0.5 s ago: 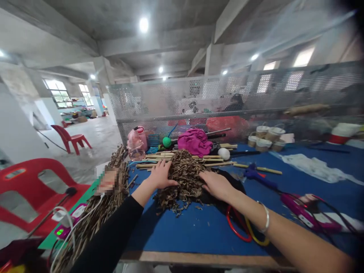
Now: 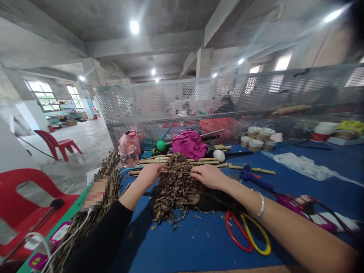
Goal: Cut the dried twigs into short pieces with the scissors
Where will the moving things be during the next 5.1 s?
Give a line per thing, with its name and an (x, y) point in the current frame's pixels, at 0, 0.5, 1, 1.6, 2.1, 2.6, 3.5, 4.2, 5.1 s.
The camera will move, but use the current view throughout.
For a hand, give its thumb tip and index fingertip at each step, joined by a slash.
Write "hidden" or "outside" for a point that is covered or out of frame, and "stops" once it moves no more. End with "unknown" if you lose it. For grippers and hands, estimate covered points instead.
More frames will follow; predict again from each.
small bunch of thin dried twigs: hidden hidden hidden hidden hidden hidden (163, 174) (138, 190) (124, 186)
left hand: (161, 172)/(163, 172) (171, 166)/(170, 170) (161, 164)/(163, 165) (147, 180)/(146, 185) (145, 183)/(144, 190) (146, 186)/(149, 191) (171, 168)/(174, 173) (138, 193)/(140, 199) (130, 186)/(131, 189)
right hand: (192, 175)/(195, 177) (186, 146)/(186, 150) (204, 144)/(202, 142) (198, 164)/(193, 161) (178, 170)/(173, 164) (174, 168)/(169, 163) (166, 162)/(161, 169) (207, 197)/(205, 189) (146, 193)/(148, 191)

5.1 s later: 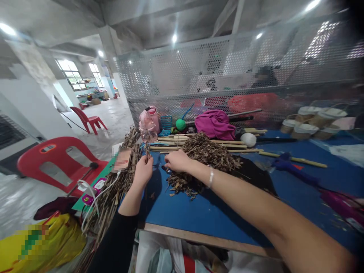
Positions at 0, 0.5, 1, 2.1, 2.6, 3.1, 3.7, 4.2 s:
small bunch of thin dried twigs: (147, 158) (157, 166) (164, 149) (172, 141) (182, 158) (215, 184) (189, 175) (186, 180)
left hand: (152, 158)/(153, 160) (160, 169)/(162, 165) (167, 151)/(170, 154) (176, 144)/(173, 144) (192, 149)/(190, 154) (226, 170)/(224, 181) (200, 166)/(199, 173) (196, 169)/(196, 176)
right hand: (167, 166)/(168, 165) (215, 199)/(222, 206) (266, 195)/(260, 194) (226, 142)/(222, 139) (230, 173)/(233, 173) unknown

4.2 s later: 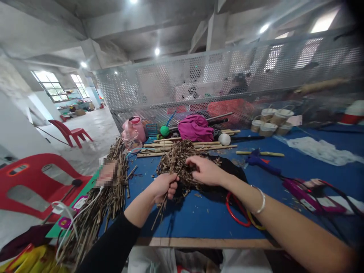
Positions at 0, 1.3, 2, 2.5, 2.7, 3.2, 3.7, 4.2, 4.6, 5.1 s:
small bunch of thin dried twigs: (169, 186) (166, 181) (157, 187) (137, 178) (142, 171) (137, 182) stops
left hand: (177, 174)/(177, 181) (175, 172)/(173, 179) (165, 180)/(163, 188) (139, 179)/(139, 180) (148, 172)/(145, 171) (165, 174)/(162, 167) (165, 174)/(162, 171) (165, 170)/(166, 170) (167, 180)/(168, 182) (168, 181)/(168, 182)
right hand: (196, 169)/(187, 162) (203, 155)/(197, 150) (185, 157)/(185, 155) (190, 158)/(189, 156) (184, 161)/(180, 157) (169, 169)/(168, 170) (177, 166)/(175, 169) (180, 159)/(176, 162) (174, 170)/(171, 170) (173, 174)/(171, 173)

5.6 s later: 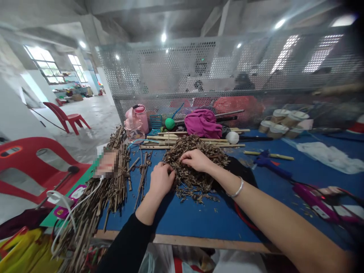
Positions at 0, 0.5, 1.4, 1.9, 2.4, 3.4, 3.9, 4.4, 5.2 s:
pile of chopped dried twigs and leaves: (193, 168) (193, 168) (193, 168) (193, 168) (193, 168) (193, 168) (196, 169) (196, 162) (183, 169)
small bunch of thin dried twigs: (143, 176) (143, 176) (143, 176) (142, 184) (144, 185) (135, 167) (135, 167) hidden hidden
left hand: (173, 172)/(172, 173) (178, 179)/(175, 169) (143, 207)/(141, 193) (135, 199)/(135, 188) (123, 219)/(124, 210) (141, 208)/(139, 188) (173, 181)/(173, 150) (168, 181)/(170, 151) (155, 176)/(160, 162)
right hand: (184, 162)/(180, 162) (209, 171)/(202, 161) (192, 148)/(194, 132) (148, 192)/(140, 188) (143, 170)/(142, 173) (158, 157)/(155, 145) (192, 162)/(182, 151) (170, 173)/(160, 155) (174, 154)/(174, 150)

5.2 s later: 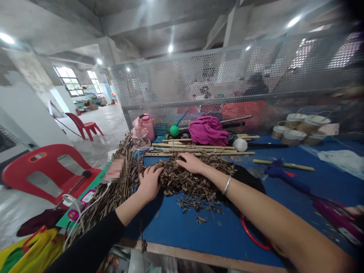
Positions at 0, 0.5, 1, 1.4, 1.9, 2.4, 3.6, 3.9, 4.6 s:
pile of chopped dried twigs and leaves: (185, 178) (185, 180) (192, 180) stops
thin pale forked twig: hidden hidden hidden hidden hidden (174, 146) (192, 138) (197, 135) (197, 135)
left hand: (158, 183)/(163, 170) (163, 188)/(162, 163) (188, 167)/(189, 157) (184, 172)/(187, 168) (185, 171)/(187, 168) (182, 171)/(185, 165) (185, 170)/(187, 156) (184, 193)/(194, 175) (178, 165)/(178, 164)
right hand: (177, 162)/(177, 158) (177, 178)/(172, 168) (198, 151)/(191, 147) (185, 138)/(186, 138) (180, 149)/(172, 145) (179, 146)/(177, 144) unknown

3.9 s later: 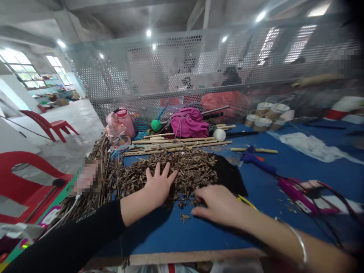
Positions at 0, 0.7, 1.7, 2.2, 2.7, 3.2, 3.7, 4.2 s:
left hand: (167, 191)/(177, 170) (159, 162)/(160, 161) (159, 156)/(161, 158) (172, 153)/(175, 152) (178, 145)/(177, 151) (135, 144)/(137, 154) (128, 152)/(130, 167) (130, 170)/(135, 177)
right hand: (192, 206)/(202, 202) (188, 152)/(186, 155) (183, 153)/(183, 155) (188, 147)/(186, 149) (178, 154)/(176, 147) (136, 230)/(127, 232) (128, 223)/(125, 223) (143, 182)/(142, 181)

